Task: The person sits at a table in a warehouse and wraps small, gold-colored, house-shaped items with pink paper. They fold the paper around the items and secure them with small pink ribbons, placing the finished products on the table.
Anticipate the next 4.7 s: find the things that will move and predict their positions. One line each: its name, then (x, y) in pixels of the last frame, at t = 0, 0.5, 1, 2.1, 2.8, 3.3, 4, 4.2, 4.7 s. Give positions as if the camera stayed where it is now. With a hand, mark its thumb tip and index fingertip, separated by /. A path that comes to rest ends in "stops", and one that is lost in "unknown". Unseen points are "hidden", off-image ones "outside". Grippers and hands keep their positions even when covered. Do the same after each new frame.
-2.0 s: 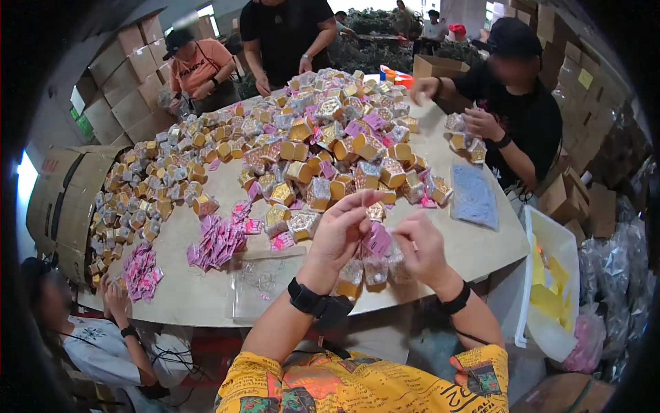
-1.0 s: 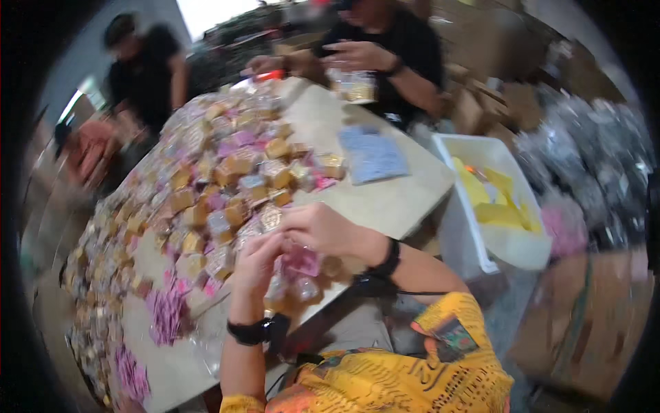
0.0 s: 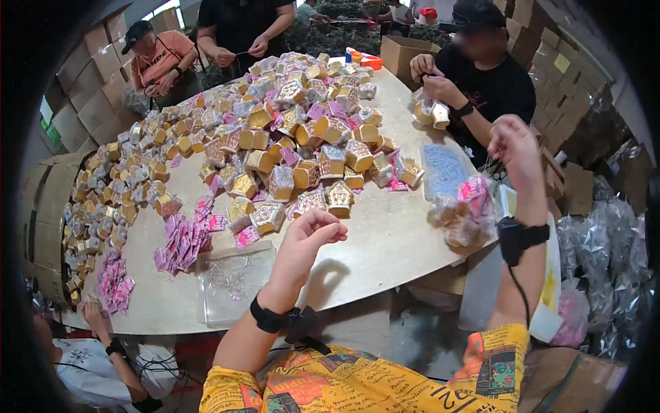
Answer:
bunch of gold house ornaments with pink tags: (464, 215) (461, 186) (442, 183) (456, 209) stops
bunch of gold house ornaments with pink tags: hidden hidden hidden (276, 245) (244, 343) (205, 345) (243, 323) (247, 314) (259, 304)
left hand: (335, 226)/(338, 224) (326, 240)/(329, 240) (337, 301)/(335, 283) (248, 248)/(287, 247) (251, 330)/(262, 328) (195, 322)/(197, 320) (204, 283)/(230, 272) (209, 267)/(234, 257) (230, 241)/(258, 246)
right hand: (501, 123)/(496, 123) (422, 162)/(425, 158) (415, 169)/(416, 151) (292, 256)/(271, 220) (214, 232)/(201, 211) (179, 229)/(182, 212) (252, 241)/(246, 241) (262, 237)/(255, 236) (246, 214)/(250, 208)

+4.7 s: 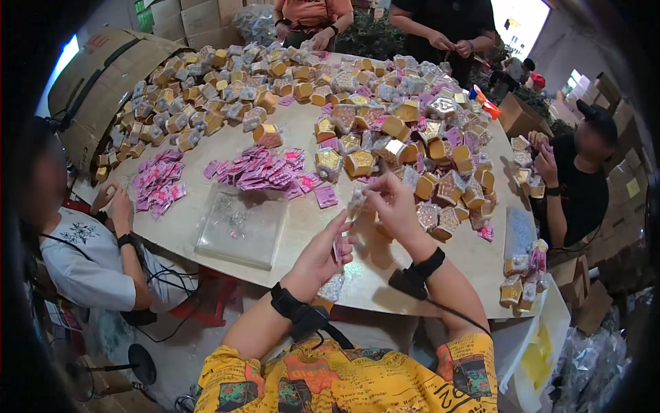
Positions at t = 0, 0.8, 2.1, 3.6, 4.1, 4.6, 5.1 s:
bunch of gold house ornaments with pink tags: (331, 282) (342, 258) (370, 255) (383, 246) (391, 239) (394, 246) (383, 252)
left hand: (338, 209)/(355, 225) (334, 213)/(340, 204) (367, 207)/(377, 210) (375, 192)/(386, 197) (402, 205)/(403, 199) (397, 227)/(402, 197) (365, 179)/(394, 201)
right hand: (369, 192)/(373, 189) (361, 209)/(358, 226) (415, 161)/(420, 157) (401, 256)/(379, 217) (422, 206)/(421, 194) (415, 214)/(410, 203) (405, 218)/(409, 209)

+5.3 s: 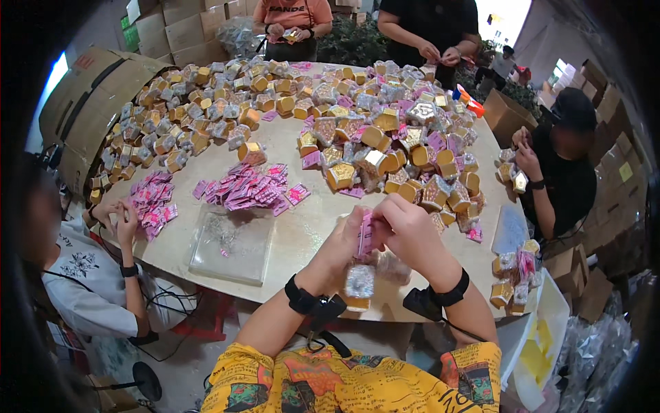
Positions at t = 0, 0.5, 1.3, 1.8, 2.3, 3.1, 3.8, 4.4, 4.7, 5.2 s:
bunch of gold house ornaments with pink tags: (366, 271) (357, 269) (373, 259) (375, 267) (365, 268) (370, 271) (386, 268) (412, 271) (402, 275) (407, 276)
left hand: (356, 204)/(382, 223) (325, 191)/(360, 217) (378, 218)/(383, 215) (394, 249)/(397, 242) (369, 199)/(392, 217) (356, 185)/(396, 203) (391, 227)/(399, 222) (424, 238)/(427, 234) (413, 233)/(418, 231) (413, 233)/(419, 238)
right hand: (377, 225)/(381, 216) (393, 222)/(392, 201) (412, 213)/(403, 197) (386, 211)/(368, 200) (395, 232)/(396, 224) (373, 246)/(369, 208) (386, 245)/(397, 199) (445, 249)/(461, 203) (408, 253)/(416, 211) (502, 219)/(502, 219)

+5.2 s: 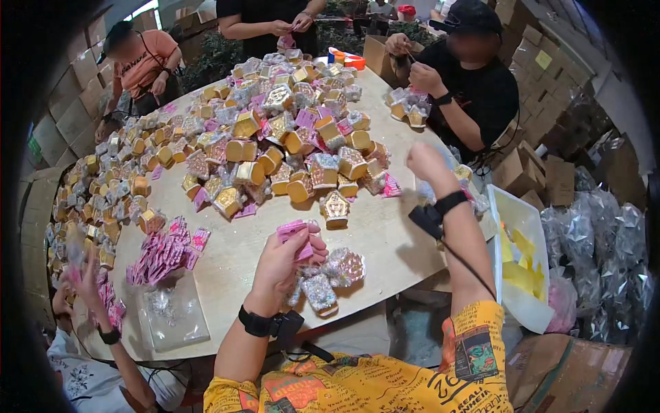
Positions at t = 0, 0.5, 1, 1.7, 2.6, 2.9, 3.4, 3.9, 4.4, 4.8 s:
bunch of gold house ornaments with pink tags: (322, 274) (315, 277) (320, 279) (323, 271) (303, 277) (302, 280) (301, 274) (279, 268) (294, 264) (289, 265)
left hand: (306, 229)/(316, 230) (300, 234)/(312, 234) (305, 235)/(315, 236) (314, 226)/(316, 221) (295, 227)/(301, 227) (298, 228)/(303, 229) (301, 232)/(312, 221) (305, 236)/(310, 218) (289, 216)/(293, 206) (281, 225)/(281, 224)
right hand: (412, 161)/(413, 160) (425, 181)/(427, 174) (432, 156)/(434, 161) (336, 204)/(319, 175) (302, 231)/(299, 227) (296, 234)/(291, 229) (306, 241)/(298, 228) (305, 219)/(301, 215) (292, 200)/(295, 199) (372, 200)/(373, 197)

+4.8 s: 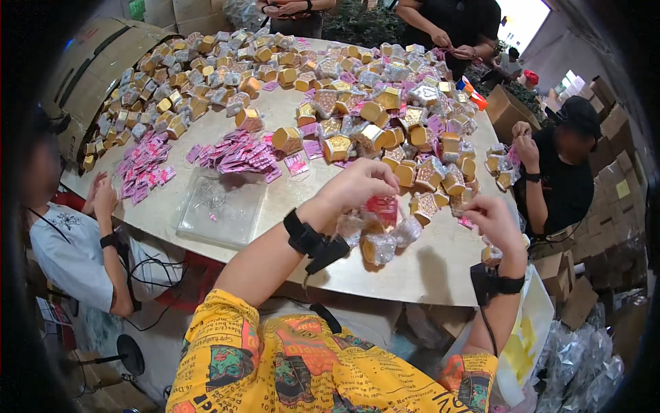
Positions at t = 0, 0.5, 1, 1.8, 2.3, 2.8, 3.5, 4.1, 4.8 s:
bunch of gold house ornaments with pink tags: (377, 228) (374, 226) (382, 223) (383, 226) (377, 227) (376, 225) (385, 229) (382, 227) (464, 247)
left hand: (392, 192)/(392, 192) (398, 171)/(398, 170) (405, 170)/(404, 174) (415, 183)/(412, 187) (409, 189)/(406, 191) (401, 184)/(407, 186) (398, 195)/(400, 206) (392, 196)/(391, 184) (345, 206)/(348, 207)
right hand: (467, 217)/(468, 215) (408, 174)/(409, 168) (432, 184)/(436, 179) (421, 184)/(416, 175) (441, 167)/(441, 167) (418, 186)/(417, 181) (406, 201)/(404, 194) (518, 195)/(507, 194) (483, 177)/(483, 178)

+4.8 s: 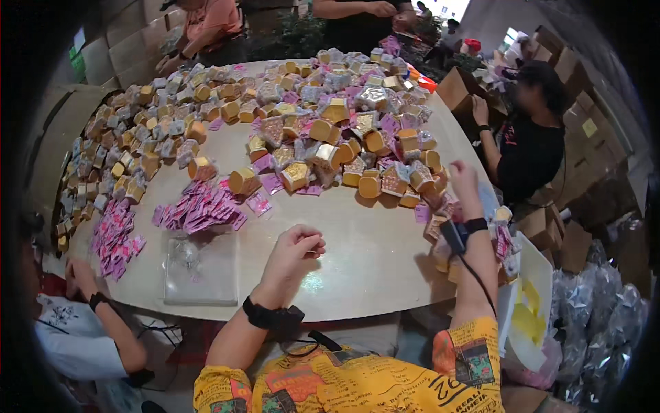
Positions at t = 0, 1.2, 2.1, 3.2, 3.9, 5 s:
bunch of gold house ornaments with pink tags: (449, 240) (433, 248) stops
bunch of gold house ornaments with pink tags: hidden (337, 267) (333, 261) (296, 258) (320, 258) (327, 261)
gold house ornament with pink tag: hidden hidden (393, 212) (363, 252) (340, 258) hidden
left hand: (320, 235)/(323, 235) (313, 220)/(324, 214) (354, 220)/(354, 207) (290, 202)/(306, 202) (331, 215)/(326, 201) (335, 225)/(341, 206)
right hand: (451, 165)/(452, 165) (417, 211)/(422, 192) (409, 183)/(412, 180) (357, 250)/(360, 229) (325, 240)/(331, 214) (386, 178)/(390, 169)

